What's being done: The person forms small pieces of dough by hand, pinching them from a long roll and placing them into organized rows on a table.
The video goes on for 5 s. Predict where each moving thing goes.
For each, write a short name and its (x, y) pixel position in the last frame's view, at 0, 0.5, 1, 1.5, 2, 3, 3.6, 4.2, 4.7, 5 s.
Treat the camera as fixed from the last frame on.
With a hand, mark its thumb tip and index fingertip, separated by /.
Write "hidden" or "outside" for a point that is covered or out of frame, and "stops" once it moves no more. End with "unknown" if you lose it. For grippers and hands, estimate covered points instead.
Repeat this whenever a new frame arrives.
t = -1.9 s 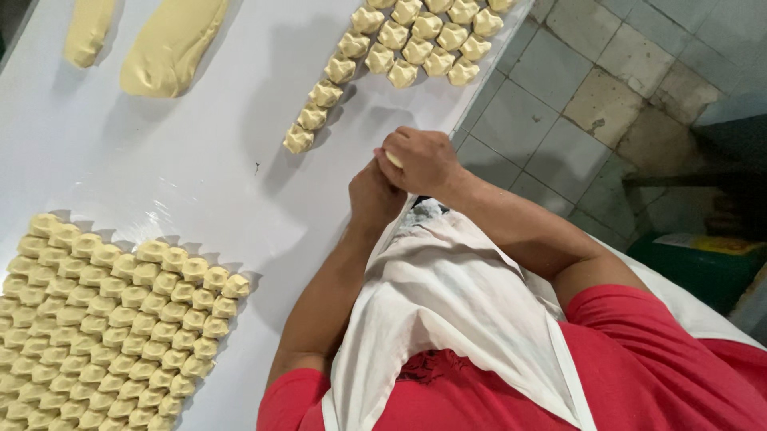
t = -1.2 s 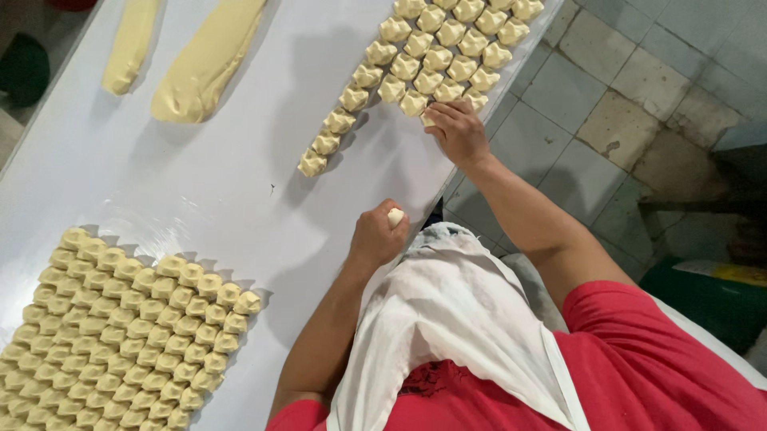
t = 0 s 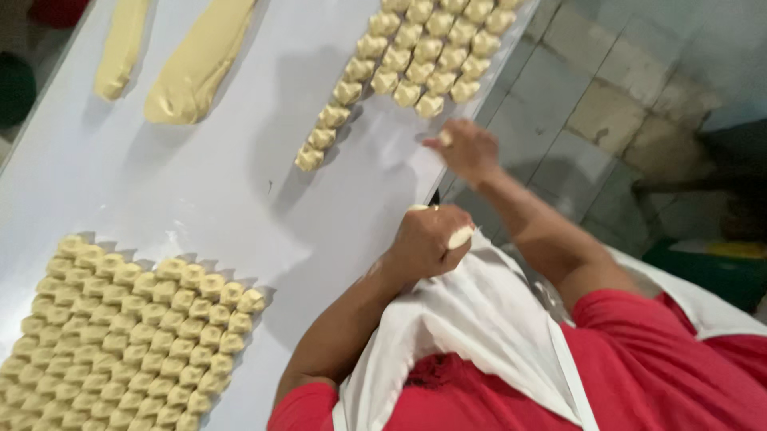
hand-sized dough lump: (443, 230) (383, 218) (405, 221) (428, 224) (372, 211) (382, 201) (379, 231) (375, 237) (387, 209) (391, 199)
small pinched dough piece: (446, 139) (443, 114) stops
small pinched dough piece: hidden hidden hidden (357, 124) (349, 105) stops
small pinched dough piece: hidden hidden hidden hidden hidden (373, 180) (386, 107) (365, 121) stops
left hand: (424, 202)/(419, 201) (399, 218)/(352, 174) (383, 198)/(360, 182) (394, 209)/(389, 204) (393, 209)/(332, 170) (386, 197)/(381, 193) (392, 224)/(386, 224) (395, 243)/(372, 231) (399, 220)/(388, 207) (408, 213)/(402, 209)
right hand: (422, 146)/(439, 138) (405, 194)/(395, 177) (355, 188)/(361, 182) (357, 151)/(370, 127) (365, 178)/(362, 156) (365, 164)/(376, 166) (392, 129)/(387, 111) (374, 232)/(368, 221) (372, 203)/(383, 205) (378, 154)/(392, 156)

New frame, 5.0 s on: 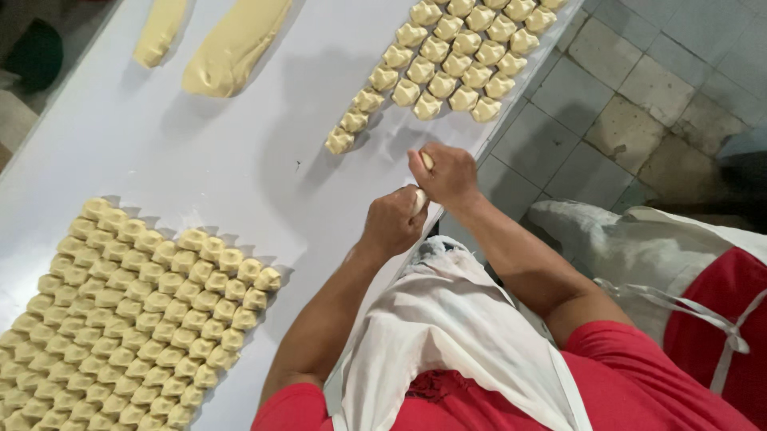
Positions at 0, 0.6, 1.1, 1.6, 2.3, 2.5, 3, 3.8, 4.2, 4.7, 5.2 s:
thick long dough roll: (247, 34) (247, 34) (247, 34) (247, 34) (247, 34) (247, 34) (247, 34) (238, 35) (232, 36) (235, 6) (237, 7)
hand-sized dough lump: (418, 201) (404, 214) (420, 207) (469, 162) (433, 171) (432, 190) (457, 216) hidden hidden hidden hidden
small pinched dough piece: (427, 160) (422, 139) stops
left hand: (434, 216)/(428, 211) (416, 221)/(373, 175) (416, 225)/(416, 225) (380, 261)/(380, 253) (355, 250)/(353, 249) (351, 233)/(349, 229) (338, 171)/(336, 168) outside outside (362, 3)/outside outside
right hand: (408, 158)/(422, 161) (423, 186)/(422, 160) (418, 207)/(411, 200) (483, 158)/(476, 149) (431, 185)/(437, 153) (432, 196)/(432, 179) (441, 196)/(441, 210) (472, 144)/(470, 150) (490, 94)/(481, 97) outside outside

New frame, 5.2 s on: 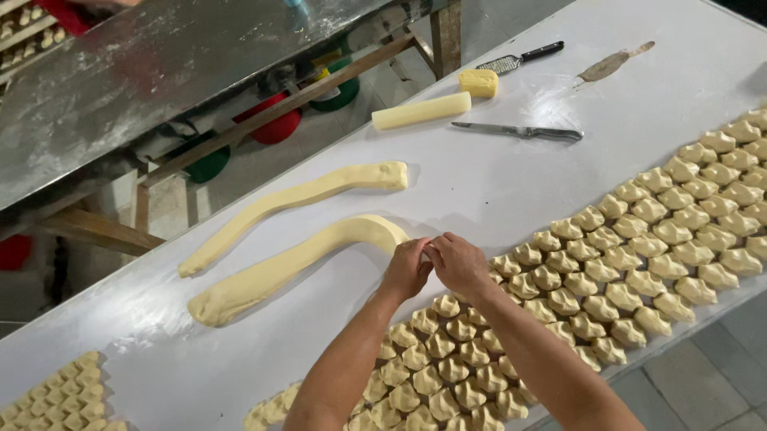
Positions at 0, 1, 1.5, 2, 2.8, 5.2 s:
thick long dough roll: (306, 253) (306, 260) (306, 260) (306, 260) (306, 260) outside
hand-sized dough lump: hidden hidden (390, 391) (419, 408) outside hidden
left hand: (432, 261)/(430, 242) (422, 333)/(423, 314) outside outside outside outside
right hand: (430, 248)/(433, 250) (425, 310)/(433, 316) (371, 400)/(364, 389) outside outside (452, 418)/(447, 392)

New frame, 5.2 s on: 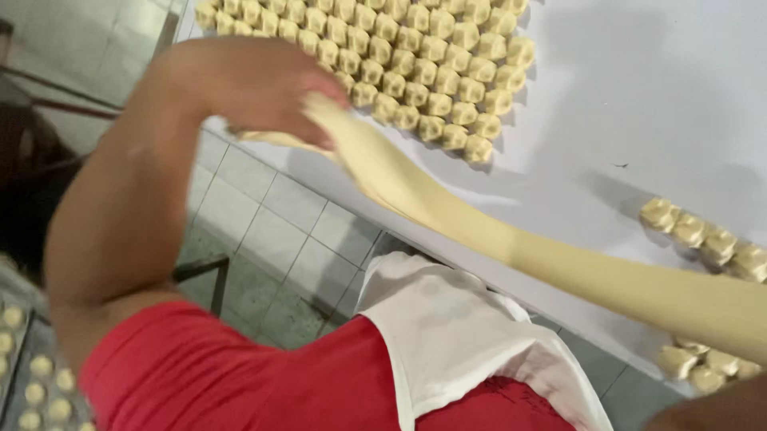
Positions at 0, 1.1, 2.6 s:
thick long dough roll: (509, 245) (376, 183) (465, 228)
left hand: (332, 151)/(345, 110) (439, 239)/(444, 209) (504, 241)/(529, 223)
right hand: (748, 324)/(762, 303) (542, 283)/(577, 247) (559, 265)/(587, 235)

